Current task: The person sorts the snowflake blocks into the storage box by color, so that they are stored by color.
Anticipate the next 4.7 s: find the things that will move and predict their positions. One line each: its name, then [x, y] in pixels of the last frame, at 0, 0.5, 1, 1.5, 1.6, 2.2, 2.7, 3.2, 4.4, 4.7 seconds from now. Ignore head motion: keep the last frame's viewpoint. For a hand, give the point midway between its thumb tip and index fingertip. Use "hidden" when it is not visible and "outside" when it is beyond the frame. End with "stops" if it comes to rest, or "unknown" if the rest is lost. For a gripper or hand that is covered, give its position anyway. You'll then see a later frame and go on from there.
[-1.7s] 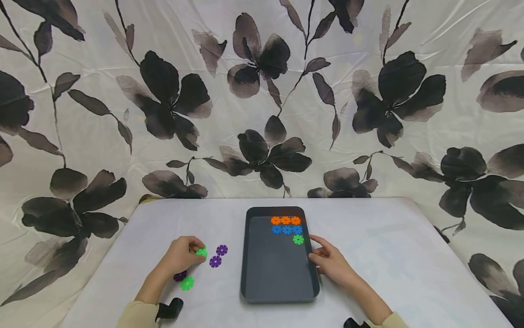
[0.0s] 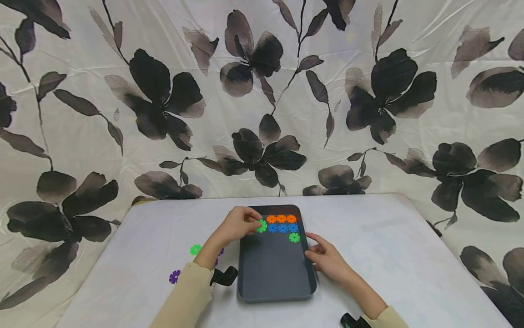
green snowflake block: [261, 226] [278, 229] [281, 232] [283, 235] stops
left hand: [255, 222] [269, 224] [273, 228] [274, 231] [274, 231] [275, 234] [275, 234] [276, 235] [271, 225] [258, 225]

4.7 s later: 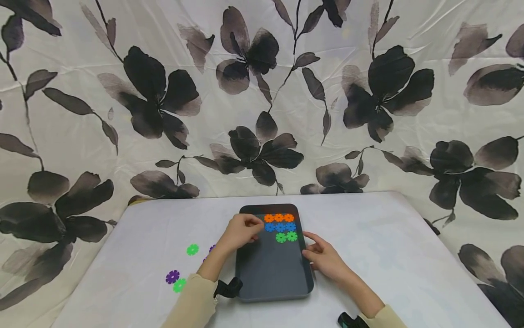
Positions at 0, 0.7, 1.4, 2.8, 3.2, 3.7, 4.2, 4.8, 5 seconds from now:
green snowflake block: [192, 250] [192, 250] [192, 249] [205, 240] [217, 234] [240, 224] [261, 221] [269, 229] [271, 232]
left hand: [256, 224] [190, 237] [185, 247] [197, 235] [209, 228] [231, 220] [253, 216] [262, 224] [262, 227]

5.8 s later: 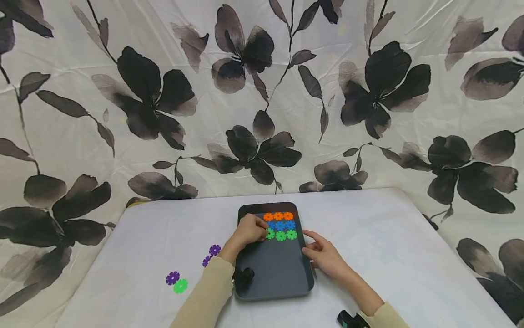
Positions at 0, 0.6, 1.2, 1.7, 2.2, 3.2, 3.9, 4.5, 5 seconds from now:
green snowflake block: [180, 286] [180, 286] [180, 286] [180, 286] [180, 286] [180, 286] [180, 286] [182, 286] [200, 270]
left hand: [261, 229] [261, 231] [261, 232] [261, 232] [260, 224] [178, 272] [176, 287] [177, 285] [194, 264]

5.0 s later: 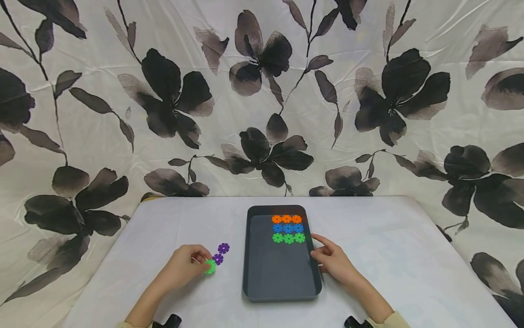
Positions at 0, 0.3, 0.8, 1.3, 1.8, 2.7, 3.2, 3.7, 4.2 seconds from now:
green snowflake block: [210, 267] [224, 255] [247, 236] [259, 231] [266, 228] [266, 231] [266, 232] [267, 236] [266, 237]
left hand: [205, 261] [218, 249] [240, 232] [253, 226] [259, 223] [260, 227] [258, 228] [260, 230] [259, 233]

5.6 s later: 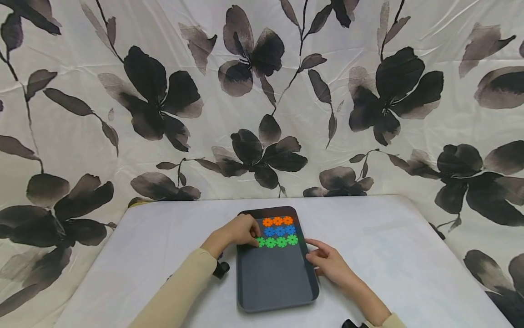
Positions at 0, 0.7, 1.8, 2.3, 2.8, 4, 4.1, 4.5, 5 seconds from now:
purple snowflake block: hidden hidden [173, 282] [173, 282] [173, 278] [204, 266] [212, 260] [235, 252] [263, 246]
left hand: [252, 240] [252, 241] [216, 243] [200, 258] [180, 275] [200, 260] [207, 257] [232, 247] [259, 241]

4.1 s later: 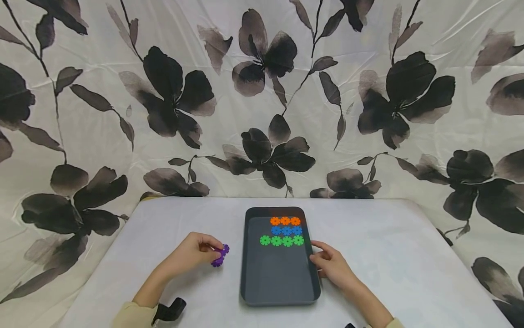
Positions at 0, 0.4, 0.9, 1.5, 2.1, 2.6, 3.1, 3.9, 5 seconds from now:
purple snowflake block: [220, 254] [243, 248] [270, 243] [290, 243] [299, 247] [301, 251] stops
left hand: [216, 251] [240, 243] [266, 238] [284, 242] [292, 245] [295, 250] stops

